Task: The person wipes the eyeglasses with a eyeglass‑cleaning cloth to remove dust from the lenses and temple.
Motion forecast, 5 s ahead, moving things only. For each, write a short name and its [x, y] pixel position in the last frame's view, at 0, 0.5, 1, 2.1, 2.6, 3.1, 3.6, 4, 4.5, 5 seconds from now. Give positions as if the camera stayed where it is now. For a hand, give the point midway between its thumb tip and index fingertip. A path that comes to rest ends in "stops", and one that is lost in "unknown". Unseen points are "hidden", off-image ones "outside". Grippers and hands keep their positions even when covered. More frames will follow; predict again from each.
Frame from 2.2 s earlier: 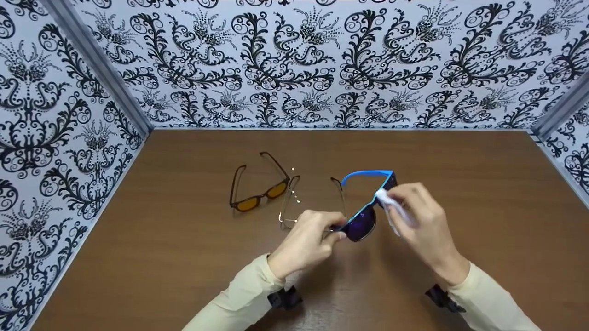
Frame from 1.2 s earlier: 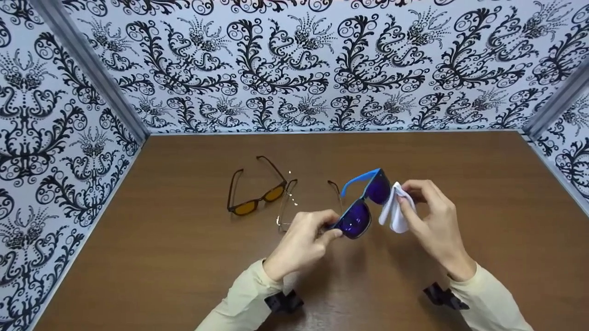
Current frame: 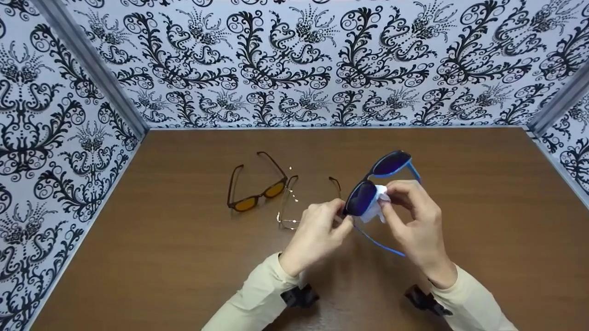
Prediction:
blue-framed sunglasses: [375, 182] [384, 194] [377, 190] [385, 185] [383, 185] [379, 187] [374, 190] [376, 192] [376, 193] [367, 204]
white cleaning cloth: [375, 205] [372, 211] [342, 201] [345, 194] [353, 187] [354, 194] [358, 207] [345, 208] [348, 209] [380, 213]
left hand: [351, 219] [346, 224] [347, 221] [350, 216] [351, 216] [348, 220] [347, 224] [350, 223] [352, 227] [343, 232]
right hand: [384, 200] [375, 201] [347, 204] [355, 193] [361, 189] [359, 193] [362, 199] [353, 207] [356, 211] [387, 207]

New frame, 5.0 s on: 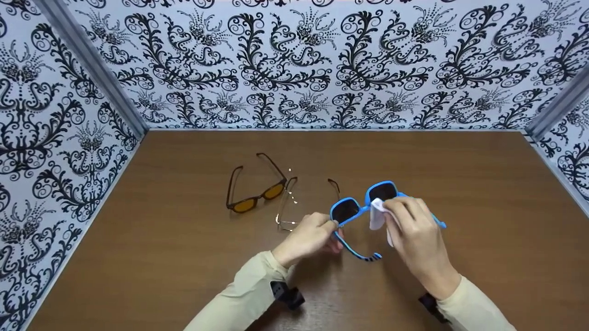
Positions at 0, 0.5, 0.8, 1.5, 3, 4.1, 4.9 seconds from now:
blue-framed sunglasses: [365, 206] [364, 203] [364, 198] [368, 210] [368, 209] [363, 196] [344, 184]
white cleaning cloth: [378, 215] [381, 194] [375, 205] [386, 196] [378, 209] [363, 230] [402, 220]
left hand: [342, 234] [347, 237] [344, 234] [351, 246] [351, 244] [343, 228] [322, 214]
right hand: [386, 209] [387, 186] [385, 193] [394, 189] [388, 198] [375, 228] [417, 211]

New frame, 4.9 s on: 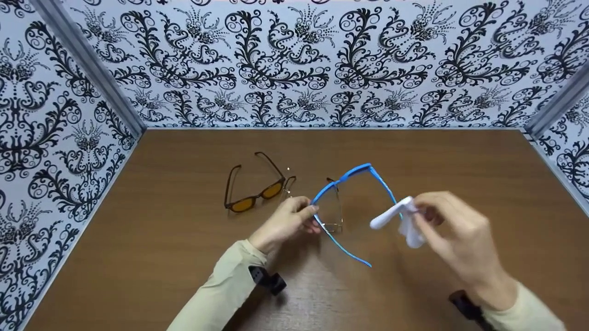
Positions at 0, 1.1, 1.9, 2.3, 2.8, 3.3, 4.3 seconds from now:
blue-framed sunglasses: [342, 183] [341, 183] [362, 208] [365, 208] [355, 198] [343, 184] [344, 186]
white cleaning cloth: [401, 220] [397, 228] [403, 207] [407, 203] [404, 217] [406, 232] [400, 232]
left hand: [321, 214] [316, 214] [337, 233] [339, 239] [334, 233] [322, 220] [325, 223]
right hand: [416, 211] [408, 214] [407, 196] [414, 193] [414, 207] [415, 224] [408, 222]

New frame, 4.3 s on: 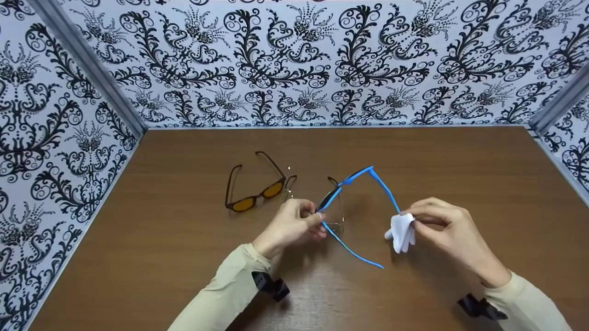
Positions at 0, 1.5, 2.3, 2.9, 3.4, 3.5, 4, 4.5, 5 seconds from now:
blue-framed sunglasses: [344, 186] [354, 196] [341, 182] [347, 180] [359, 182] [361, 183] [362, 181] [364, 181] [352, 171]
white cleaning cloth: [401, 232] [401, 226] [400, 239] [374, 247] [356, 233] [354, 231] [357, 215] [357, 234] [386, 260]
left hand: [326, 222] [333, 231] [321, 216] [329, 215] [342, 217] [343, 218] [349, 216] [346, 215] [332, 204]
right hand: [409, 221] [406, 216] [410, 233] [382, 238] [359, 226] [358, 223] [358, 212] [365, 234] [398, 254]

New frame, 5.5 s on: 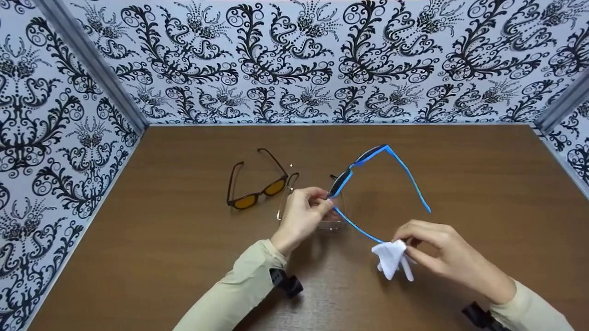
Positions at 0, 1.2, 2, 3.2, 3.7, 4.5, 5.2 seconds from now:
blue-framed sunglasses: [354, 167] [371, 174] [358, 168] [355, 163] [394, 182] [398, 203] [394, 213]
white cleaning cloth: [392, 258] [358, 236] [382, 246] [416, 228] [424, 224] [422, 235] [418, 241]
left hand: [337, 204] [359, 215] [348, 210] [337, 198] [352, 183] [360, 197] [361, 209]
right hand: [398, 247] [364, 223] [394, 238] [435, 223] [445, 219] [441, 229] [437, 235]

